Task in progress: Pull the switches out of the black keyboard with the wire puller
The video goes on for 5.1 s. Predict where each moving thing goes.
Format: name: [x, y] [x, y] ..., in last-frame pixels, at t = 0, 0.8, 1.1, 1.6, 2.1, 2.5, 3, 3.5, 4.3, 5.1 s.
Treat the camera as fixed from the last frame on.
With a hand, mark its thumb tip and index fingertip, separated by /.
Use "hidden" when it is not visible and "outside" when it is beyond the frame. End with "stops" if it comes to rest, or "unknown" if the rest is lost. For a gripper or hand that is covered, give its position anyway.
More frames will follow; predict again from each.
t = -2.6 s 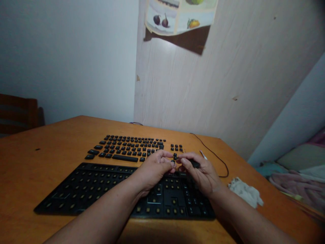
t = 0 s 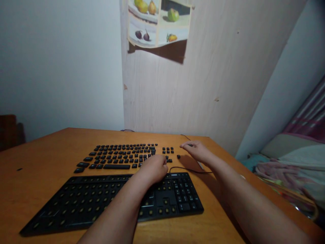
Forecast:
wire keycap puller with black handle: [191, 145] [188, 166] [183, 169] [182, 165] [185, 162] [191, 154] [190, 154] [184, 164] [191, 153] [187, 158]
small black keycap: hidden hidden hidden hidden [179, 176] [181, 167] [176, 165] [175, 164] [182, 162] [179, 155]
left hand: [165, 166]/[166, 169] [168, 171]/[166, 175] [166, 171]/[167, 175] [171, 173]/[168, 176] [174, 178]/[171, 177] [175, 174]/[176, 171] [176, 168]/[175, 165] [174, 166]/[173, 163] [168, 160]/[168, 159] [175, 159]/[176, 154]
right hand: [183, 147]/[180, 150] [179, 175]/[180, 176] [178, 176]/[180, 179] [175, 171]/[176, 174] [179, 168]/[181, 169] [182, 156]/[187, 160] [182, 152]/[180, 156] [177, 167]/[174, 163] [187, 156]/[186, 157] [181, 154]/[181, 159]

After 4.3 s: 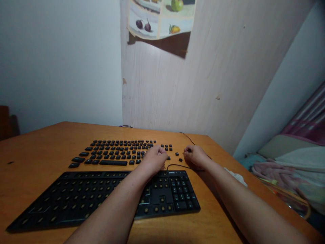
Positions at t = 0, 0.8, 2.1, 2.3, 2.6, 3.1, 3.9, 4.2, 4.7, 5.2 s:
wire keycap puller with black handle: [189, 150] [186, 156] [185, 153] [185, 154] [182, 157] [190, 150] [187, 153] [187, 153] [194, 148] [192, 161]
small black keycap: [180, 160] [177, 153] [174, 152] [173, 152] [173, 154] [182, 150] [181, 155] stops
left hand: [166, 157]/[166, 156] [173, 157]/[175, 151] [174, 156]/[173, 150] [174, 155]/[174, 151] [172, 156]/[171, 152] [169, 154]/[167, 149] [171, 155]/[169, 153] [171, 155]/[169, 153] [170, 157]/[170, 155] [172, 164]/[172, 162]
right hand: [185, 154]/[184, 155] [180, 152]/[180, 157] [178, 153]/[176, 152] [177, 154]/[175, 153] [176, 159]/[172, 153] [183, 152]/[182, 150] [181, 155]/[181, 153] [181, 155]/[180, 153] [187, 149]/[187, 152] [183, 168]/[187, 169]

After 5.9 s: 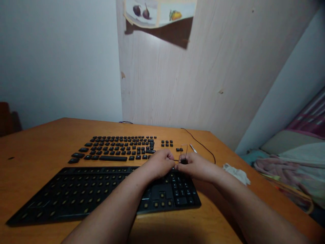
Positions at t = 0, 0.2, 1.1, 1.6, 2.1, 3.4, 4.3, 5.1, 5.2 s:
wire keycap puller with black handle: [184, 161] [185, 159] [192, 151] [190, 150] [185, 159] [180, 157] [186, 148] [182, 151] [183, 151]
small black keycap: hidden hidden [182, 167] [181, 160] [176, 159] hidden [171, 149] [168, 148] [168, 148]
left hand: [172, 164]/[173, 163] [172, 168]/[174, 166] [173, 174]/[177, 171] [177, 166]/[178, 162] [175, 162]/[173, 153] [169, 158]/[170, 157] [173, 154]/[176, 152] [172, 152]/[171, 150] [171, 150]/[172, 149]
right hand: [179, 169]/[182, 171] [178, 167]/[178, 169] [186, 158]/[188, 160] [180, 152]/[184, 158] [178, 164]/[176, 159] [176, 162]/[179, 163] [178, 148]/[178, 152] [175, 153]/[172, 150] [175, 153]/[172, 149]

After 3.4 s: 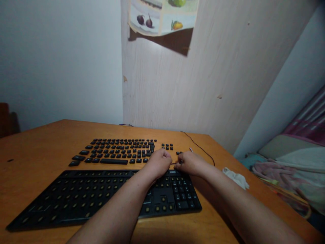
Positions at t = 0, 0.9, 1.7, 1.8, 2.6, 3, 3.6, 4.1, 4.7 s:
wire keycap puller with black handle: [181, 161] [187, 151] [183, 155] [183, 155] [183, 157] [183, 157] [185, 156] [192, 149] [189, 152]
small black keycap: hidden [175, 154] [172, 152] [172, 152] [172, 153] [171, 153] [173, 152] [187, 148] [185, 152]
left hand: [170, 161]/[170, 160] [174, 158]/[176, 155] [173, 156]/[172, 153] [172, 154]/[173, 153] [172, 156]/[172, 152] [171, 155]/[170, 152] [172, 157]/[170, 153] stops
right hand: [176, 165]/[179, 167] [179, 152]/[179, 156] [176, 156]/[173, 153] [176, 157]/[173, 153] [176, 157]/[173, 154] [176, 158]/[173, 154] [179, 155]/[176, 152] [188, 152]/[186, 151] [186, 155]/[184, 154]

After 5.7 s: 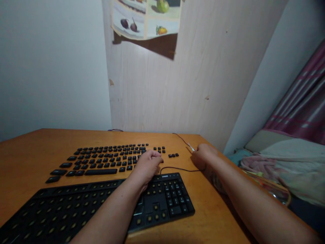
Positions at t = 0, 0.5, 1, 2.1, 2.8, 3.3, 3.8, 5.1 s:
wire keycap puller with black handle: hidden hidden [205, 144] [182, 171] [191, 160] [188, 163] [193, 164] [187, 165]
small black keycap: hidden hidden hidden hidden [182, 176] [176, 170] hidden [174, 165]
thin white brush: [192, 149] [204, 154] [207, 159] stops
left hand: [163, 160]/[162, 158] [163, 160]/[162, 159] [162, 160]/[161, 159] [166, 166]/[166, 166] [168, 180]/[170, 175] [174, 174]/[174, 174] [169, 174]/[171, 171] [174, 167]/[172, 167]
right hand: [194, 154]/[198, 154] [206, 157]/[210, 158] [197, 145]/[196, 149] [174, 172]/[179, 179] [180, 164]/[185, 172] [176, 161]/[179, 169] [184, 167]/[185, 169] [177, 167]/[174, 165]

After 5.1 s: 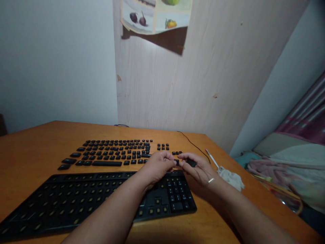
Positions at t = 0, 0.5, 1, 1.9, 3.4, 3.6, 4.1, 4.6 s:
wire keycap puller with black handle: [191, 163] [188, 167] [188, 166] [189, 165] [192, 150] [192, 151] [192, 151] [201, 143]
small black keycap: [177, 162] [176, 162] [177, 162] [176, 160] [186, 151] stops
left hand: [177, 164]/[175, 163] [174, 161]/[176, 164] [176, 161]/[176, 163] [175, 163]/[175, 158] [168, 154]/[166, 154] stops
right hand: [181, 163]/[178, 162] [180, 167]/[176, 163] [179, 166]/[176, 162] [179, 164]/[177, 160] [188, 153]/[187, 152] [187, 153]/[187, 152] [187, 154]/[185, 151] [192, 141]/[190, 146]

